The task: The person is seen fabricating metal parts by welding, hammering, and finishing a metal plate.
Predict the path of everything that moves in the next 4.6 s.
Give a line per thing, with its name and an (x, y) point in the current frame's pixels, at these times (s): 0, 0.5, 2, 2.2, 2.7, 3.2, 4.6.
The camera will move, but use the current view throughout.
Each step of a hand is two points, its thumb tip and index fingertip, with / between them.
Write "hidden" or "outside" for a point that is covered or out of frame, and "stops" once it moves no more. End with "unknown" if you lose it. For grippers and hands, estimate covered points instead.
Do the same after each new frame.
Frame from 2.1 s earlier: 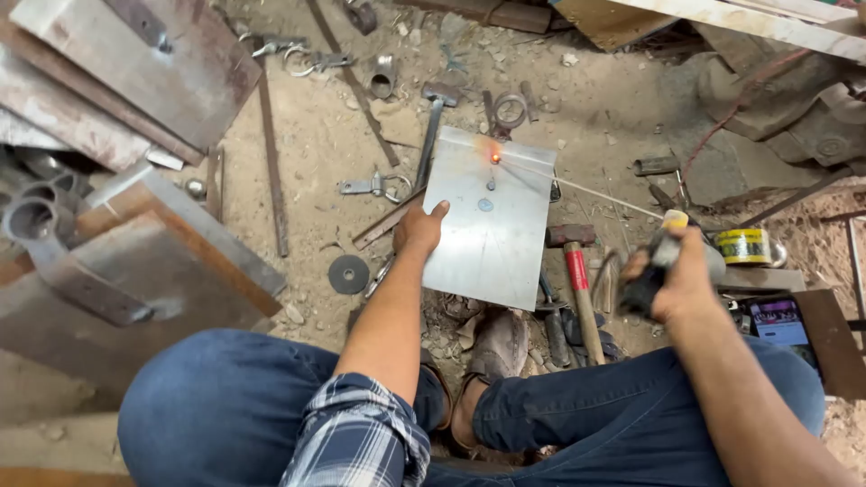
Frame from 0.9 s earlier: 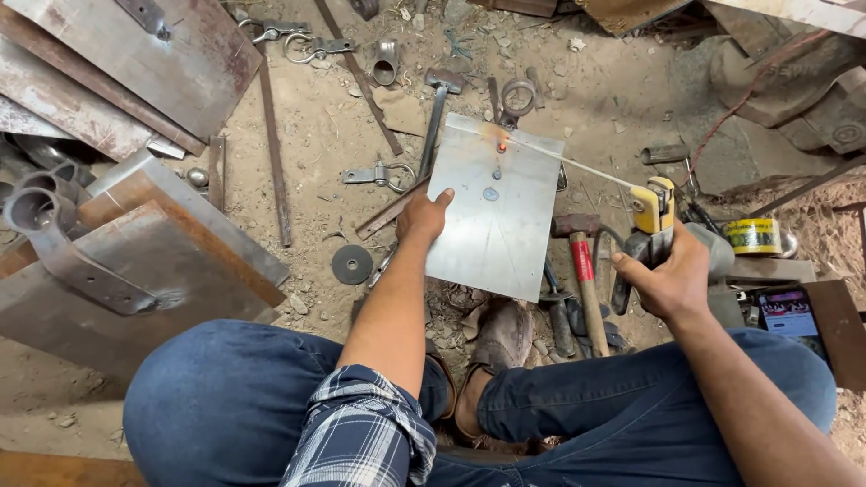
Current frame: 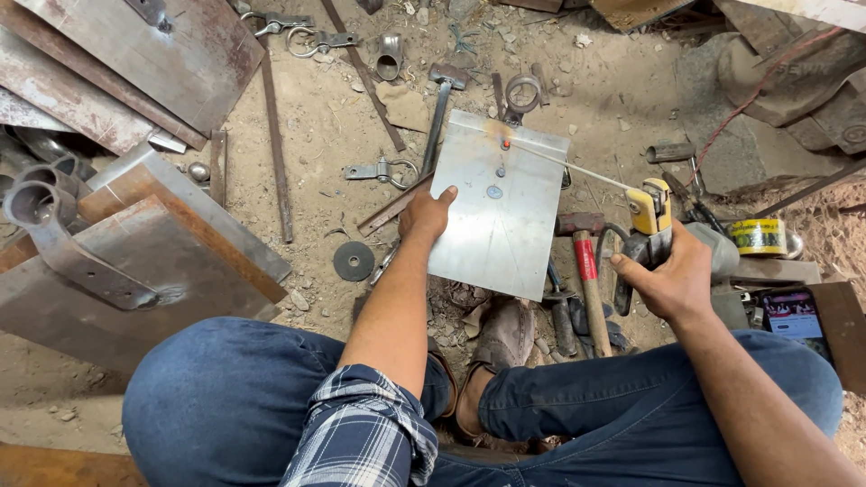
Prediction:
yellow and black welding electrode holder: (649, 227) (650, 229) (738, 207) (707, 146) (648, 133) (608, 155) (608, 155)
hammer with red-banded wooden handle: (586, 264) (586, 264) (586, 264) (586, 264) (586, 264) (604, 245) (767, 153)
right hand: (615, 257)/(636, 237) (613, 258)/(635, 235) (695, 241)/(720, 218) (667, 195)/(707, 179) (629, 186)/(636, 171) (603, 260)/(624, 262) (736, 179)/(704, 134)

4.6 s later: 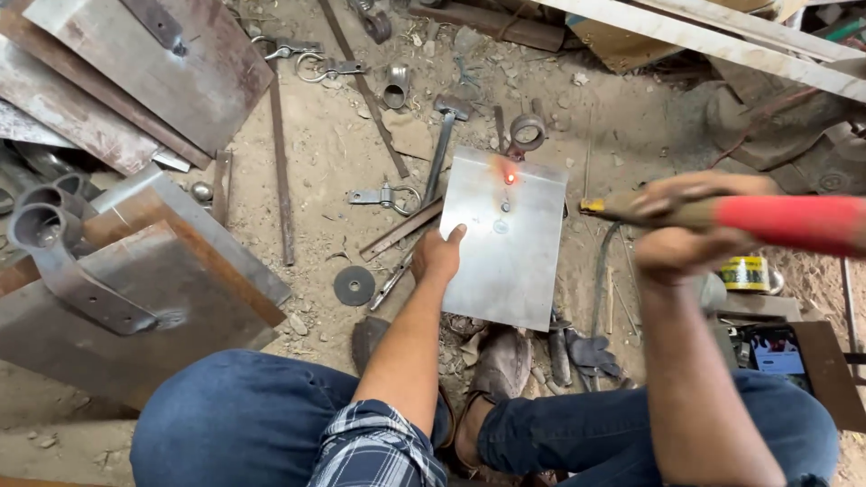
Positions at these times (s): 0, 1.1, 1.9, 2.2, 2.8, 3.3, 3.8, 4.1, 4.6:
hammer with red-banded wooden handle: (771, 219) (588, 189) (723, 164) (627, 195) (738, 158) (748, 233) (554, 159) (747, 165) (587, 177)
right hand: (738, 236)/(706, 188) (591, 217)/(581, 247) (709, 210)/(694, 230) (576, 233)/(586, 244) (561, 227)/(561, 246) (714, 236)/(713, 243) (579, 200)/(570, 229) (642, 237)/(630, 246) (605, 228)/(587, 255)

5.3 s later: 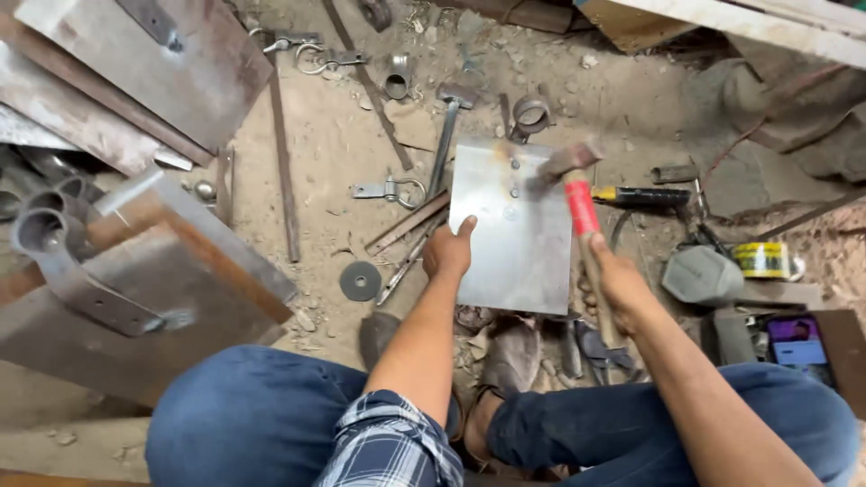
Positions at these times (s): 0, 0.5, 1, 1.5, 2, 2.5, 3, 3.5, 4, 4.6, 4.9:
steel plate with ring bracket (hoe blade): (511, 227) (508, 225) (509, 225) (525, 215) (590, 198) (528, 219) (462, 196) (431, 162) (502, 195) (510, 211) (510, 212)
hammer with red-banded wooden handle: (583, 216) (610, 270) (604, 287) stops
small blue-handled wire brush: hidden hidden hidden hidden hidden hidden (617, 315) (617, 315) (604, 305) (661, 240) (558, 266)
left hand: (473, 216)/(459, 230) (471, 218)/(462, 237) (470, 220)/(461, 240) (480, 183)/(456, 199) (464, 232)/(438, 209) (463, 228)/(440, 208) (415, 197)/(403, 214) (383, 165)/(388, 186) (445, 192)/(447, 212) (475, 220)/(471, 220) (467, 213)/(465, 221)
right hand: (597, 234)/(585, 269) (599, 290)/(614, 308) (566, 267)/(580, 262) (574, 250)/(574, 250) (650, 223)/(663, 215) (590, 245)/(595, 240) (560, 242)/(557, 238) (575, 296)/(571, 293) (566, 298)/(573, 289) (607, 244)/(613, 227) (521, 286)/(517, 260)

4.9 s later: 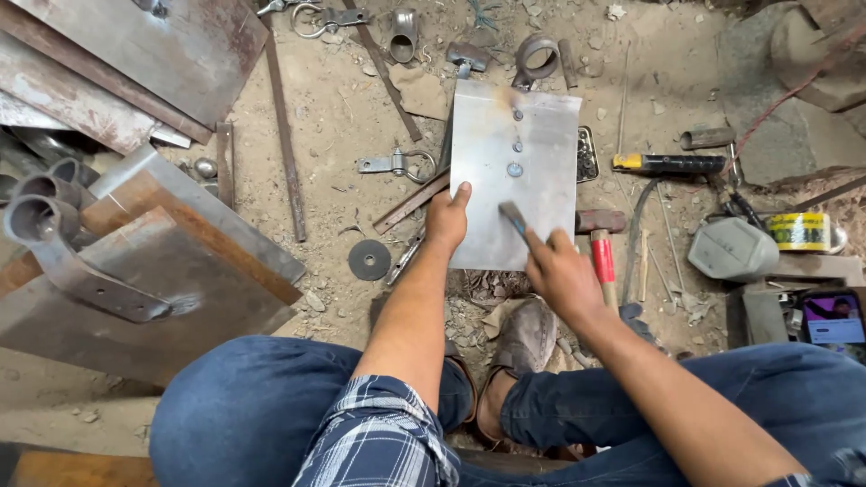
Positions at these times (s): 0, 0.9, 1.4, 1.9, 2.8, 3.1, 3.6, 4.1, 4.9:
small blue-handled wire brush: (521, 226) (490, 195) (548, 148) (540, 113) (466, 106) (548, 141) (491, 137) (458, 162) (552, 314)
left hand: (469, 182)/(468, 191) (461, 181)/(466, 201) (465, 183)/(460, 188) (487, 199)/(473, 191) (487, 198)/(475, 195) (472, 194)/(466, 196) (447, 180)/(454, 192) (423, 173)/(460, 191) (460, 182)/(458, 191)
right hand: (527, 256)/(522, 229) (515, 231)/(508, 214) (566, 190)/(560, 164) (553, 159)/(538, 127) (492, 151)/(485, 126) (576, 168)/(578, 153) (514, 151)/(514, 128) (506, 175)/(495, 143) (560, 283)/(551, 264)

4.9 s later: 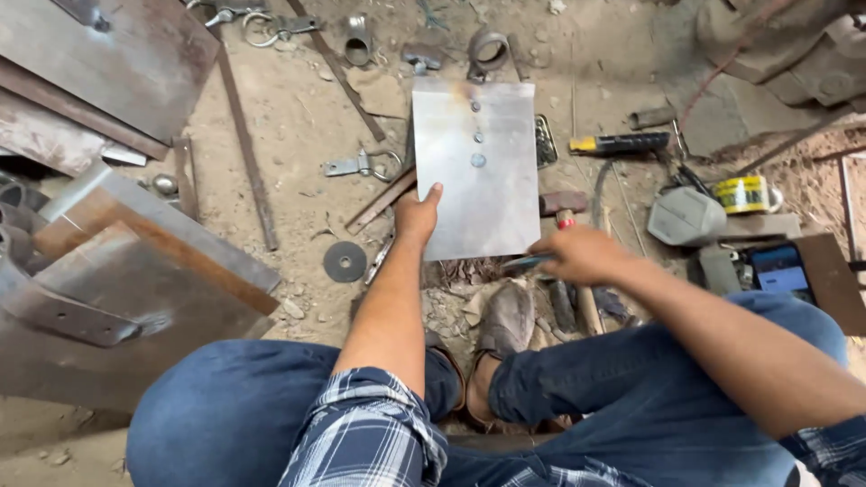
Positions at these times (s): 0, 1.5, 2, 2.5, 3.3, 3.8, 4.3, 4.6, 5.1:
steel plate with ring bracket (hoe blade): (476, 169) (490, 170) (490, 177) (492, 188) (534, 165) (502, 180) (554, 171) (520, 164) (485, 183)
small blue-handled wire brush: (528, 261) (541, 254) (605, 242) (581, 250) hidden hidden hidden hidden (605, 273)
left hand: (437, 182)/(437, 192) (446, 182)/(446, 184) (460, 194)/(453, 194) (443, 187)/(443, 200) (483, 175)/(464, 171) (441, 179)/(437, 189) (518, 206)/(489, 194) (575, 189)/(552, 237) (505, 206)/(514, 234)
right hand: (542, 269)/(531, 252) (573, 254)/(543, 247) (614, 248)/(618, 235) (584, 251)/(596, 238) (596, 170)/(586, 168) (561, 193)/(549, 167) (597, 171)/(588, 149) (554, 211)/(554, 218) (508, 254)/(509, 229)

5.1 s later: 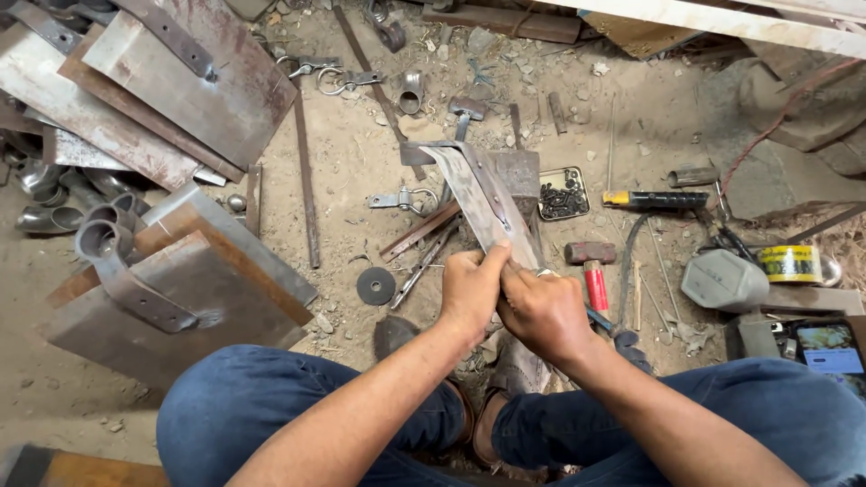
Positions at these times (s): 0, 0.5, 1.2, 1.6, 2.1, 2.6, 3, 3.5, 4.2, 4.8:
steel plate with ring bracket (hoe blade): (487, 221) (486, 206) (499, 231) (537, 184) (509, 179) (505, 191) (504, 208) (518, 211) (537, 212) (575, 230)
left hand: (504, 245)/(511, 272) (500, 232)/(499, 273) (477, 203)/(481, 242) (474, 206)/(482, 206) (427, 171)/(441, 180) (426, 168)/(420, 218) (439, 182)/(445, 216) (471, 203)/(470, 199) (510, 216)/(491, 213) (580, 272)/(566, 264)
right hand: (501, 291)/(504, 267) (502, 283)/(502, 250) (549, 228)/(535, 252) (627, 211)/(621, 196) (594, 212)/(594, 207) (575, 222)/(579, 219) (581, 224)/(582, 221) (610, 221)/(594, 218) (632, 217)/(605, 219) (608, 238)/(584, 247)

